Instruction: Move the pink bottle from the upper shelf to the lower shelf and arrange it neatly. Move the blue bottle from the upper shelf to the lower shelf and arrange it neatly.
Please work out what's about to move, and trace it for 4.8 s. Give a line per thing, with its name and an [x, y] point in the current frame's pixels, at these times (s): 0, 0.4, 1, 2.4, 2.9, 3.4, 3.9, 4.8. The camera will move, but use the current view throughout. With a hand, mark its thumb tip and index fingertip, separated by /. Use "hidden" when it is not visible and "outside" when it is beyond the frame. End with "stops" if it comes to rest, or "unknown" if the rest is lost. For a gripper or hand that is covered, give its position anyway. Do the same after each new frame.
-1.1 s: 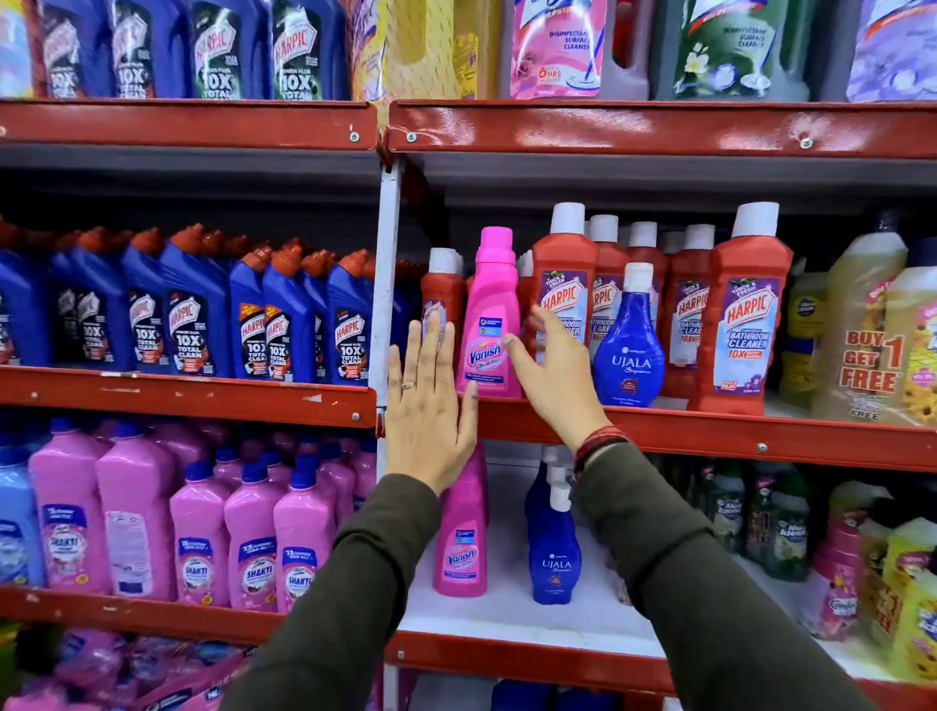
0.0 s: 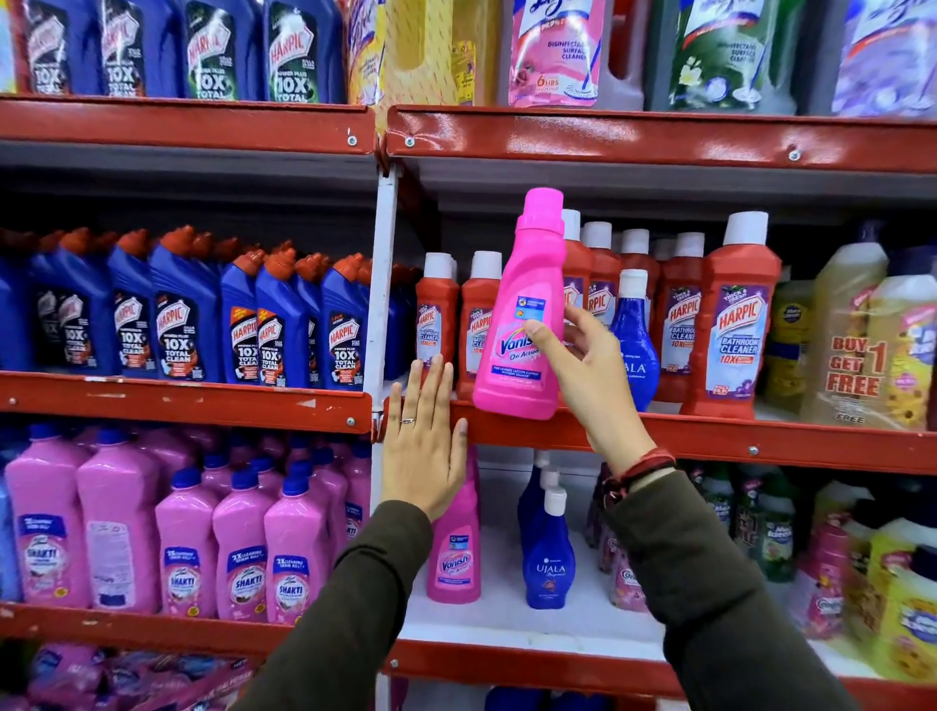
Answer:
pink Vanish bottle: [527, 311] [517, 468] [471, 559] [459, 558] stops
blue Ujala bottle: [632, 349] [632, 349] [632, 349] [632, 349] [623, 347] [635, 333] [608, 510] [560, 583]
left hand: [459, 417]/[443, 366] [446, 494]/[432, 437] [451, 630]/[426, 575] [554, 459]/[526, 403] [581, 421]/[547, 367] [576, 422]/[548, 368] [554, 564]/[536, 501] [539, 636]/[513, 580]
right hand: [530, 324]/[540, 306] [518, 490]/[533, 456] [470, 586]/[488, 552] [623, 405]/[618, 399] [626, 366]/[636, 336] [643, 346]/[654, 320] [614, 528]/[625, 489] [567, 601]/[572, 561]

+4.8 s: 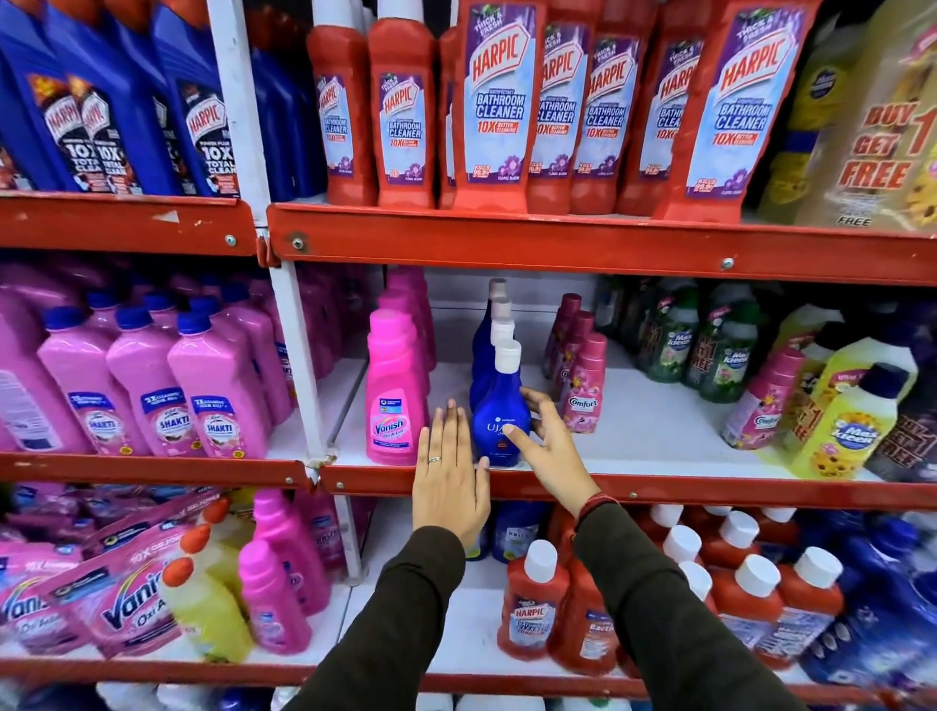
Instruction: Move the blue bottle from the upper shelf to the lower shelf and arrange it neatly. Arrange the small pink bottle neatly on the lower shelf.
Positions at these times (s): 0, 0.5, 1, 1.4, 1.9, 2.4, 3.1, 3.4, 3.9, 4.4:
small pink Comfort bottle: [761, 402] [761, 402] [761, 402] [776, 402] [687, 392] [597, 415] stops
left hand: [479, 458]/[456, 410] [480, 460]/[458, 416] [483, 458]/[456, 416] [483, 458]/[457, 418] [484, 458]/[458, 415] [481, 459]/[457, 414] [575, 461]/[561, 408] [578, 409]/[576, 411] [583, 412]/[583, 412] [503, 433]/[490, 402]
right hand: [507, 427]/[516, 391] [530, 418]/[547, 384] [731, 399]/[798, 391] [750, 394]/[790, 387] [672, 375]/[703, 364] [581, 398]/[609, 387] [641, 408]/[623, 408] [655, 407]/[612, 416] [640, 408]/[597, 411] [620, 428]/[591, 420]

